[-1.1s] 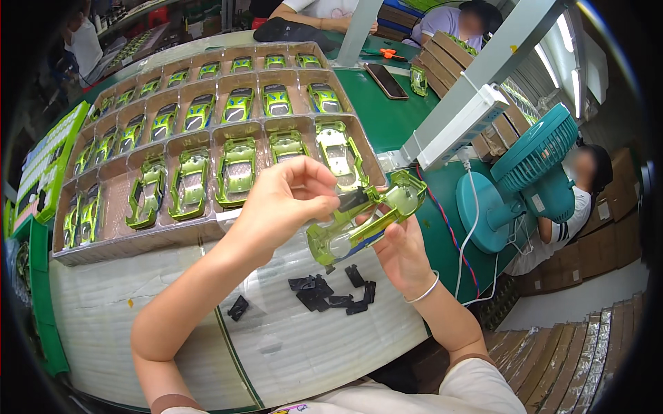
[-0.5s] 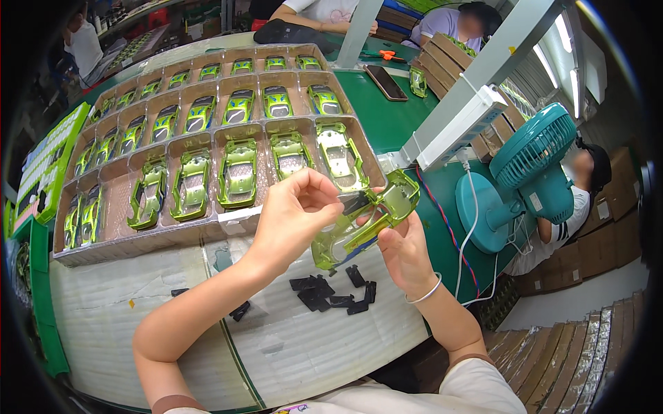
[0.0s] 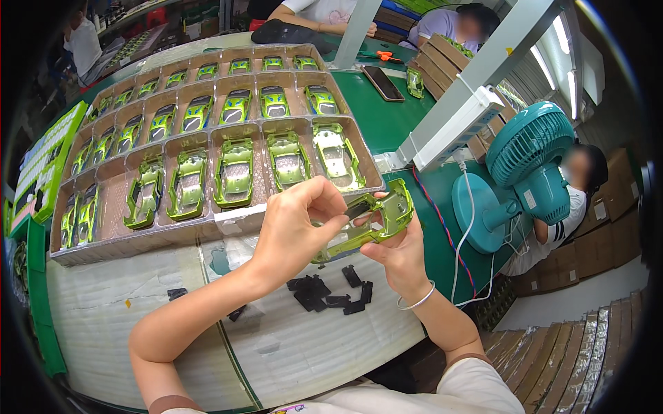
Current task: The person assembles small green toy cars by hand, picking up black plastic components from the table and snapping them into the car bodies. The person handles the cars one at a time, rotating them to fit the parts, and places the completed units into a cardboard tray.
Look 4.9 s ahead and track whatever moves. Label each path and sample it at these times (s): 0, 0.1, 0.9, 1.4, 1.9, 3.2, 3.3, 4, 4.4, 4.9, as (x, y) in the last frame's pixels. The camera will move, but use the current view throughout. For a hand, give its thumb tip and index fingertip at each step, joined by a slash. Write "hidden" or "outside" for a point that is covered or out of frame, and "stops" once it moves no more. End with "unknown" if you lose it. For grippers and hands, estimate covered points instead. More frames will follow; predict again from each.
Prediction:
green toy car body: (365, 223) (364, 223) (364, 221) (361, 219) (359, 217) (378, 199) (378, 200) (376, 192) (375, 195) (360, 215)
black plastic component: (357, 208) (358, 208) (357, 210) (353, 208) (352, 204) (358, 236) (359, 237) hidden hidden hidden
left hand: (342, 219)/(335, 211) (342, 220)/(335, 212) (344, 221)/(335, 212) (343, 217)/(331, 212) (342, 216)/(326, 213) (345, 226)/(336, 217) (346, 228)/(337, 220) (317, 234)/(316, 227) (225, 309)/(218, 296) (249, 302)/(231, 289)
right hand: (353, 250)/(377, 196) (352, 251)/(377, 196) (355, 248)/(371, 191) (354, 245)/(367, 189) (353, 243)/(365, 190) (371, 232)/(395, 172) (372, 231)/(396, 172) (369, 223)/(393, 164) (374, 225)/(398, 163) (375, 246)/(381, 176)

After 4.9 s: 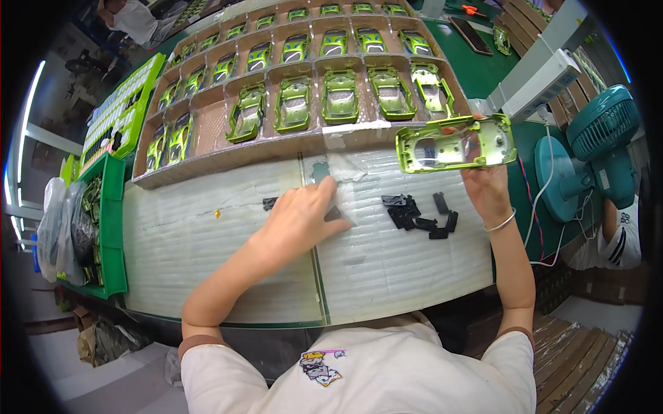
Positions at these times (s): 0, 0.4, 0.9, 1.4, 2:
green toy car body: (455, 144) (438, 157) (421, 172) (430, 153) (446, 138)
black plastic component: (333, 215) (317, 198) (415, 164) (362, 174) (399, 198)
left hand: (340, 217)/(325, 202) (315, 205)/(317, 189) (397, 161)/(392, 158) (342, 173)/(335, 169) (380, 196)/(381, 186)
right hand: (465, 173)/(474, 113) (446, 181)/(451, 126) (412, 204)/(430, 149) (431, 179)/(450, 132) (446, 163)/(464, 117)

